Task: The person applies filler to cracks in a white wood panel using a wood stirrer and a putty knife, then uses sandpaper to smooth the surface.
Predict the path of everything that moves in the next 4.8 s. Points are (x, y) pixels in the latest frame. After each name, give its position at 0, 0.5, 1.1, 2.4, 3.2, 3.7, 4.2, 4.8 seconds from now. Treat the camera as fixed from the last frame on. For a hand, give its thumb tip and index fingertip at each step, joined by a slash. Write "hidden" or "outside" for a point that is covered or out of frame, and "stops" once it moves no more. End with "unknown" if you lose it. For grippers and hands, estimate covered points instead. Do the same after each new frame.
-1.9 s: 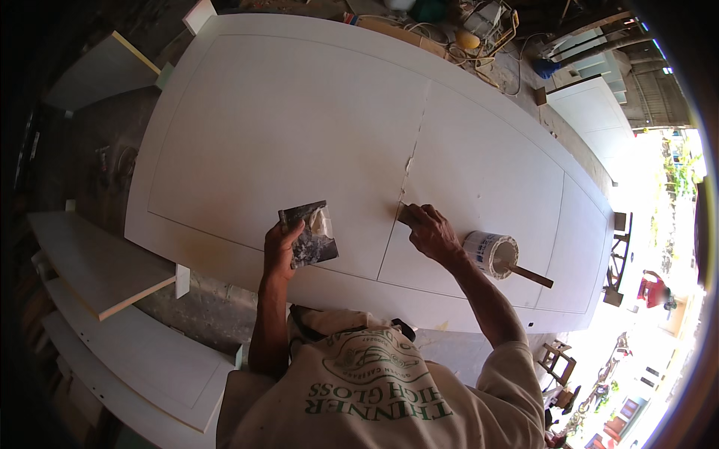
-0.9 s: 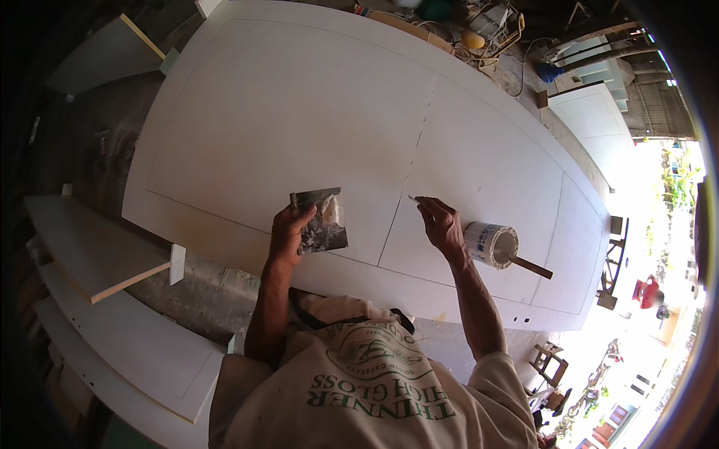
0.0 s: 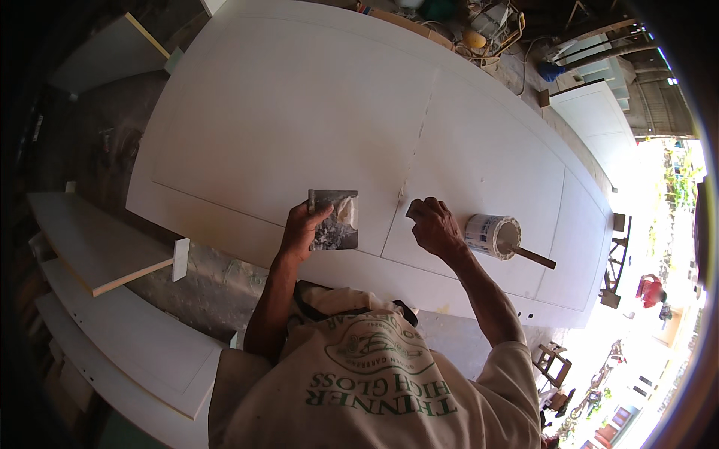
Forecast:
wide metal scraper plate with filler: (335, 220) (354, 224) (335, 225) (337, 228) (346, 228) (371, 232) (406, 289) (394, 279)
small metal putty knife: (413, 210) (380, 221) (408, 222) (419, 174) (402, 246) (405, 236) (435, 254) (409, 251)
left hand: (330, 205)/(334, 203) (356, 211)/(360, 212) (332, 211)/(335, 209) (333, 213)/(337, 211) (342, 211)/(347, 211) (367, 216)/(376, 210) (411, 274)/(420, 261) (396, 265)/(402, 262)
right hand: (419, 224)/(409, 211) (399, 237)/(383, 225) (416, 235)/(408, 225) (422, 186)/(419, 177) (405, 255)/(403, 245) (399, 257)/(398, 236) (444, 264)/(435, 256) (479, 298)/(485, 288)

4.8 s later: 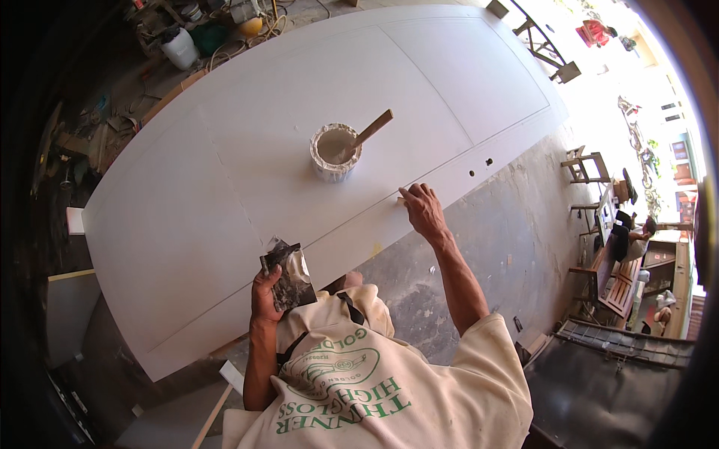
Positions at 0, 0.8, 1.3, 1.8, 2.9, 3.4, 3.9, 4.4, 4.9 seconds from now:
wide metal scraper plate with filler: (290, 277) (254, 275) (260, 272) (259, 270) (254, 282) (220, 295) (207, 291) stops
small metal putty knife: (277, 247) (242, 244) (252, 239) (250, 235) (232, 259) (199, 276) (189, 276) stops
short pale wooden stick: (404, 199) (389, 255) (387, 255) (407, 251) (438, 263) (228, 104) (221, 99) (221, 102) (239, 146)
left hand: (279, 268)/(283, 260) (243, 262)/(249, 251) (249, 260)/(255, 248) (247, 259)/(253, 246) (240, 276)/(244, 263) (206, 292)/(211, 278) (193, 291)/(200, 279) stops
right hand: (410, 205)/(405, 192) (391, 253)/(390, 252) (385, 252)/(381, 254) (402, 255)/(397, 258) (433, 268)/(428, 275) (241, 108)/(247, 108) (230, 103)/(236, 101) (231, 108)/(237, 107) (253, 153)/(257, 153)

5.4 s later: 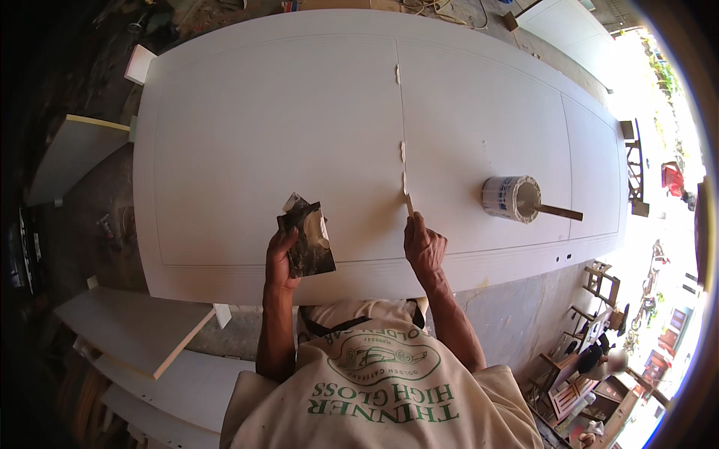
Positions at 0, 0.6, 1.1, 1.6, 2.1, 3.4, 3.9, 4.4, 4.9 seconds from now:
wide metal scraper plate with filler: (307, 239) (314, 251) (309, 254) (296, 248) (296, 238) (308, 245) (326, 257) (364, 235) (358, 222)
small metal putty knife: (294, 203) (304, 214) (294, 220) (278, 218) (280, 209) (299, 208) (318, 221) (349, 202) (334, 194)
short pale wooden stick: (410, 207) (407, 257) (413, 150) (409, 54) (406, 49) (405, 247) (425, 249) (398, 251) (389, 245)
left hand: (294, 228)/(302, 213) (302, 240)/(311, 224) (295, 244)/(302, 229) (281, 240)/(287, 224) (281, 231)/(288, 217) (297, 235)/(306, 219) (317, 245)/(324, 233) (354, 225)/(359, 215) (345, 214)/(345, 204)
right hand: (411, 220)/(416, 215) (410, 272)/(413, 267) (418, 164)/(421, 159) (410, 62)/(414, 64) (407, 58)/(410, 59) (405, 262)/(409, 255) (431, 261)/(431, 258) (406, 261)/(405, 256) (394, 262)/(393, 262)

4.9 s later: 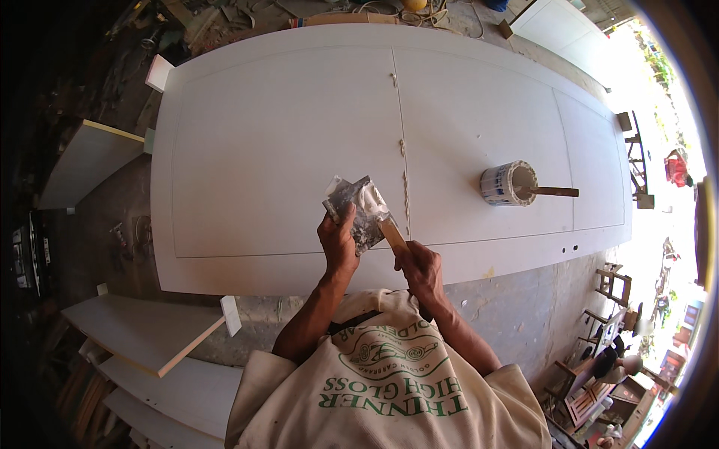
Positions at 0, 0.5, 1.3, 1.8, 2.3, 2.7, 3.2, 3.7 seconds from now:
wide metal scraper plate with filler: (362, 213) (313, 207) (299, 207) (298, 209) (299, 209) (304, 214) (314, 219) (318, 224)
small metal putty knife: (338, 186) (285, 185) (272, 191) (271, 192) (271, 189) (278, 189) (291, 189) (295, 195)
short pale wooden stick: (393, 236) (416, 121) (398, 56) (399, 60) (408, 113) (405, 164) (406, 238) (417, 236)
left hand: (349, 205)/(349, 197) (298, 199)/(294, 189) (284, 201)/(280, 194) (283, 203)/(279, 197) (284, 201)/(282, 193) (290, 205)/(288, 195) (301, 209)/(299, 196) (305, 215)/(304, 203)
right hand: (398, 251)/(398, 253) (426, 129)/(428, 127) (399, 66)/(400, 57) (400, 72)/(399, 61) (409, 127)/(408, 105) (409, 189)/(411, 165) (407, 267)/(411, 241) (417, 258)/(422, 235)

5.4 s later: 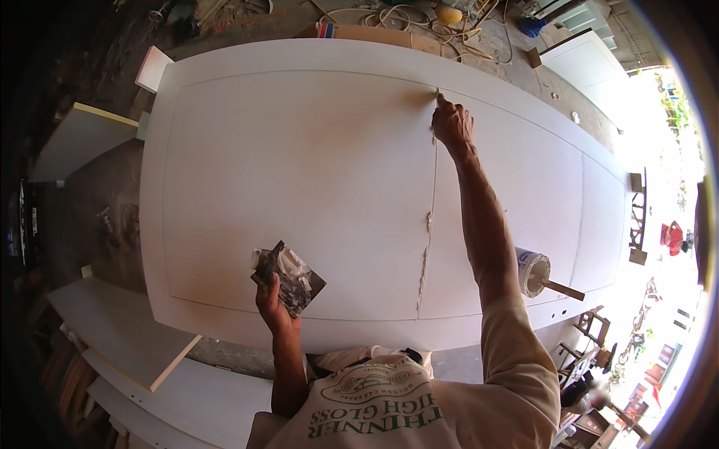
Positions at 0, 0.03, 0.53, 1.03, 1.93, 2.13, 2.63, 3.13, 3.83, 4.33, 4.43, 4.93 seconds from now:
wide metal scraper plate with filler: (290, 280) (290, 280) (292, 280) (298, 288) (336, 313) (315, 307) (284, 334) (310, 356) (403, 354) (337, 339) (322, 333) (294, 315)
small metal putty knife: (259, 257) (258, 258) (260, 255) (267, 259) (323, 275) (295, 271) (257, 313) (281, 340) (406, 322) (405, 325) (400, 324) (401, 290)
short pale wooden stick: (438, 94) (436, 97) (437, 186) (419, 289) (412, 327) (399, 317) (408, 314) (428, 310) (470, 315) stops
left hand: (273, 274)/(269, 259) (273, 275)/(269, 260) (275, 275)/(272, 259) (282, 281)/(280, 263) (320, 302)/(331, 287) (294, 299)/(304, 283) (262, 335)/(265, 315) (291, 360)/(289, 336) (397, 348)/(402, 328) (331, 330)/(335, 316) (316, 323)/(320, 309) (285, 303)/(291, 290)
right hand: (439, 109)/(439, 97) (438, 112)/(438, 100) (435, 208)/(440, 185) (415, 311)/(423, 291) (412, 341)/(420, 319) (416, 326)/(417, 319) (421, 317)/(417, 313) (443, 313)/(440, 308) (440, 334)/(427, 318) (409, 332)/(402, 334) (404, 330)/(396, 332) (404, 293)/(398, 295)

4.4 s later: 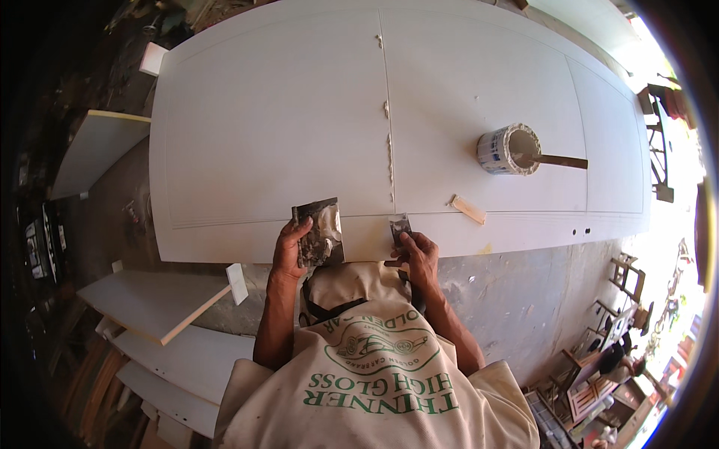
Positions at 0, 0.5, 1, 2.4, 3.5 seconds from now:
wide metal scraper plate with filler: (318, 232) (294, 221) (269, 203) (289, 159) (279, 214)
small metal putty knife: (400, 230) (396, 195) (389, 86) (293, 143) hidden
left hand: (311, 220)/(315, 209) (285, 209)/(291, 199) (258, 191)/(266, 182) (270, 149)/(288, 136) (263, 205)/(273, 189)
right hand: (404, 234)/(399, 241) (399, 196)/(395, 201) (393, 83)/(390, 90) (314, 167)/(288, 148) (370, 241)/(368, 241)

